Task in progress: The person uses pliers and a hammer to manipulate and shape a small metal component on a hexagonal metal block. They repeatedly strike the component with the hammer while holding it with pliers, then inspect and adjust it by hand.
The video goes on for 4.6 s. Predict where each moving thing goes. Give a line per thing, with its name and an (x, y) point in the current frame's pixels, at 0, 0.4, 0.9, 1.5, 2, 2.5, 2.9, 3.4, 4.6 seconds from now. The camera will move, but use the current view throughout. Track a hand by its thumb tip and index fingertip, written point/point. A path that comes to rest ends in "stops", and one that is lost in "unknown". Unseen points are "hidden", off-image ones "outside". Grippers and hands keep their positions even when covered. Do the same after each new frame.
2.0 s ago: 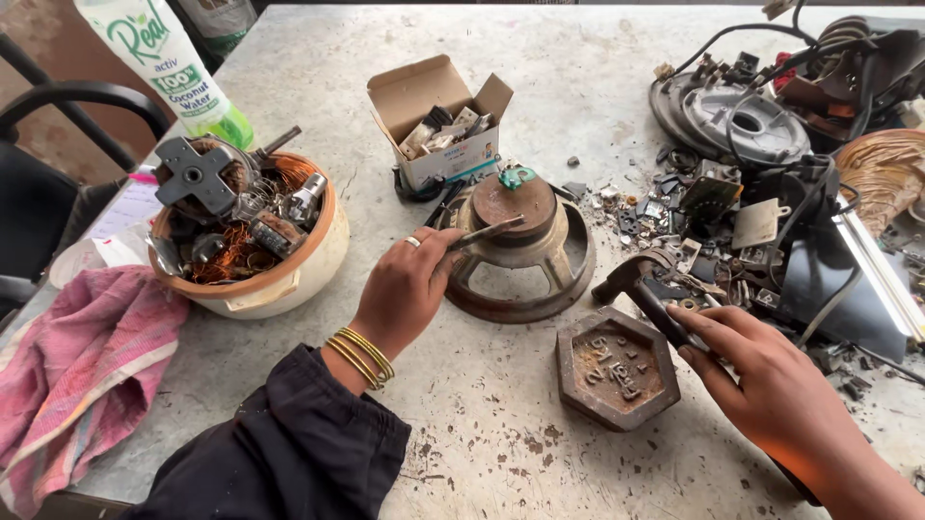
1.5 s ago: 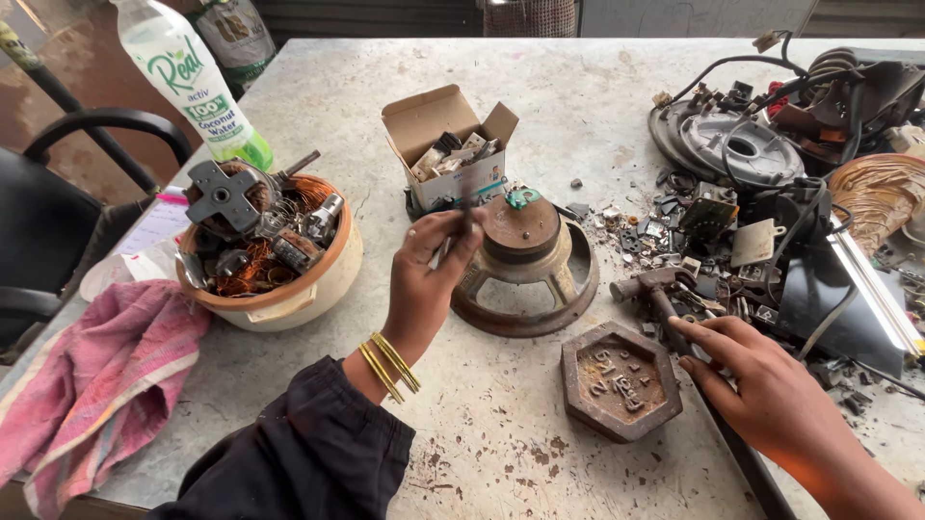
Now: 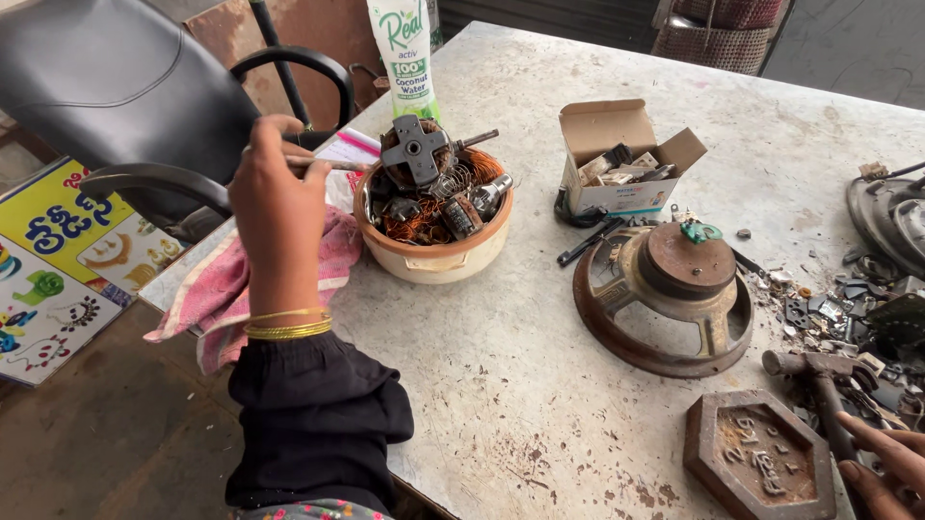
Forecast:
thin metal rod: (324, 163) (357, 170) (365, 188) (378, 218) stops
hammer with dark handle: (838, 430) (827, 446) (839, 440) outside outside stops
black blocky electrical component: (899, 326) (899, 326) (899, 326) (899, 326) (899, 326) (912, 315) (800, 430) (810, 452) (782, 437)
left hand: (326, 162)/(297, 131) (364, 177)/(347, 173) (353, 227)/(347, 181) (475, 266)/(467, 202) (597, 369)/(605, 333) (608, 391)/(611, 349) (584, 345)/(613, 336) (759, 477)/(786, 424) (728, 452)/(727, 433)
right hand: (839, 466)/(838, 412) (829, 470)/(830, 416) (788, 468)/(832, 389) outside outside (913, 349)/outside (874, 509)/(891, 486) (896, 514)/(866, 483) outside/(838, 455)

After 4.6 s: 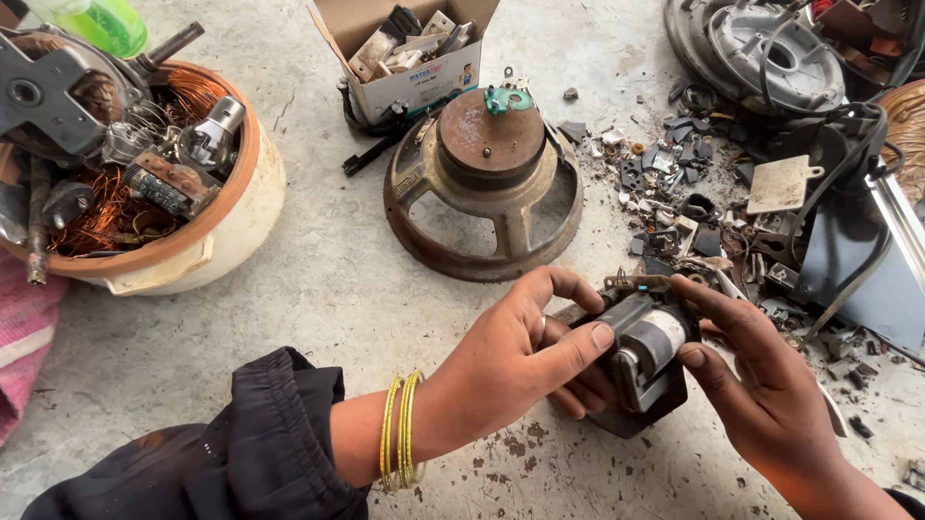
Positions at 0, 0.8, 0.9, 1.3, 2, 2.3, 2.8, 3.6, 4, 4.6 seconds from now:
black blocky electrical component: (636, 337) (628, 347) (632, 344) (616, 313) (424, 117) (432, 116) (600, 319) (604, 339) (612, 378) (610, 353)
left hand: (598, 333)/(596, 309) (623, 375)/(622, 308) (620, 378)/(615, 307) (596, 339)/(606, 268) (387, 122)/(398, 122) (398, 123)/(398, 109) (572, 327)/(549, 279) (586, 387)/(551, 310) (586, 462)/(574, 347) (586, 428)/(605, 294)
right hand: (686, 353)/(687, 287) (681, 384)/(683, 328) (665, 382)/(677, 334) (674, 361)/(689, 310) (677, 330)/(687, 284) (679, 330)/(688, 281) (643, 388)/(667, 308) (652, 375)/(658, 320) (660, 367)/(657, 341) (894, 296)/outside

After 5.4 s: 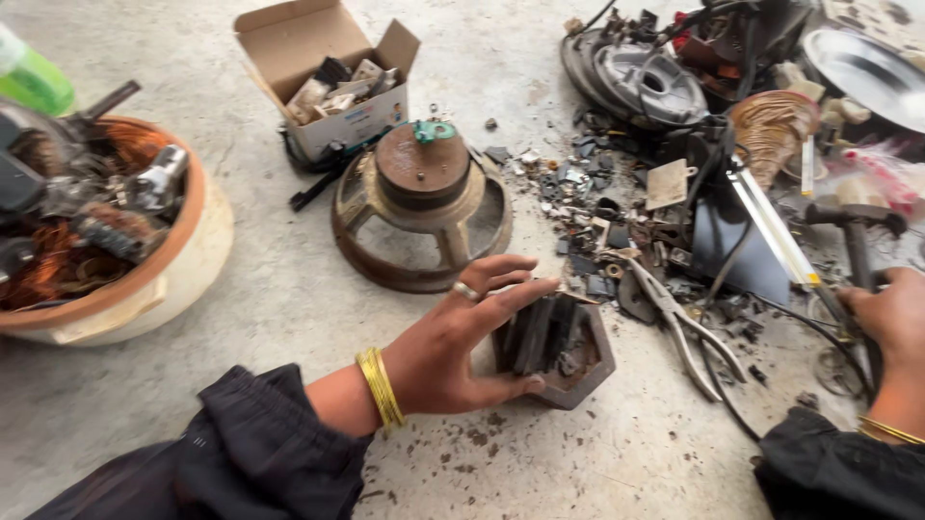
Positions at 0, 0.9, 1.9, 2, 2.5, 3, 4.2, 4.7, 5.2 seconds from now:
hammer with dark handle: (864, 282) hidden outside (653, 347) (689, 346) (768, 317) (764, 325) (788, 358) (788, 358)
black blocky electrical component: (543, 334) (549, 325) (551, 319) (552, 315) (546, 308) (539, 306) (506, 270) (526, 346) (538, 353)
left hand: (532, 390)/(550, 282) (551, 369)/(562, 271) (548, 353)/(554, 264) (553, 348)/(555, 258) (547, 337)/(547, 246) (540, 337)/(540, 246) (481, 251)/(517, 234) (539, 376)/(544, 288) (552, 409)/(553, 315)
right hand: (826, 279)/(872, 267) (847, 381)/(896, 332) (799, 407)/(829, 342) (720, 403)/(722, 341) (731, 392)/(731, 328) (784, 381)/(791, 309) (711, 324)/(718, 288) (559, 341)/(549, 305) (589, 339)/(588, 298)

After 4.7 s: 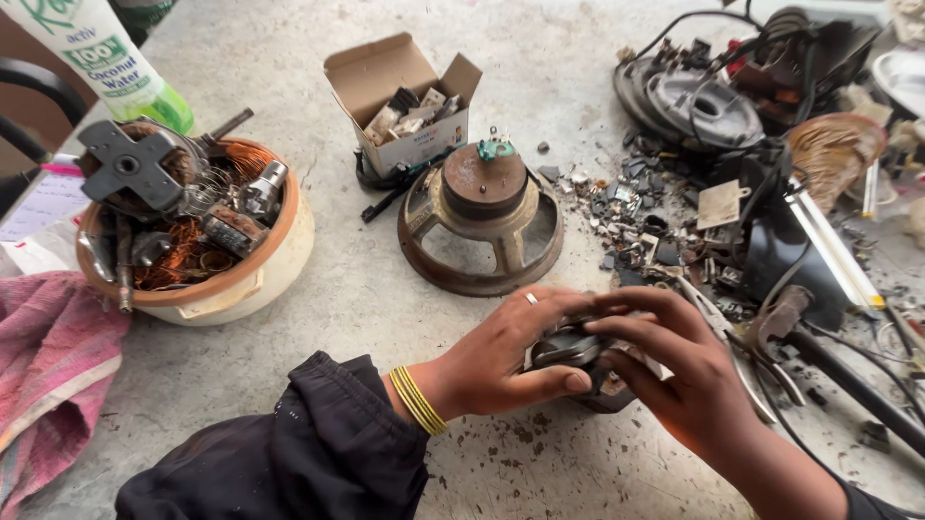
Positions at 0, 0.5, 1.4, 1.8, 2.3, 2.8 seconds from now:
black blocky electrical component: (572, 351) (584, 360) (558, 330) (601, 360) stops
flat grey metal bracket: hidden (630, 342) (661, 333) (659, 321) (567, 308) (449, 182)
left hand: (584, 389)/(590, 303) (597, 423)/(599, 331) (574, 372)/(565, 321) (593, 455)/(607, 351) (573, 319)/(586, 290) (429, 201)/(435, 193)
right hand: (604, 358)/(596, 321) (636, 358)/(636, 317) (696, 316)/(679, 292) (685, 318)/(675, 298) (661, 351)/(664, 302) (663, 321)/(662, 283)

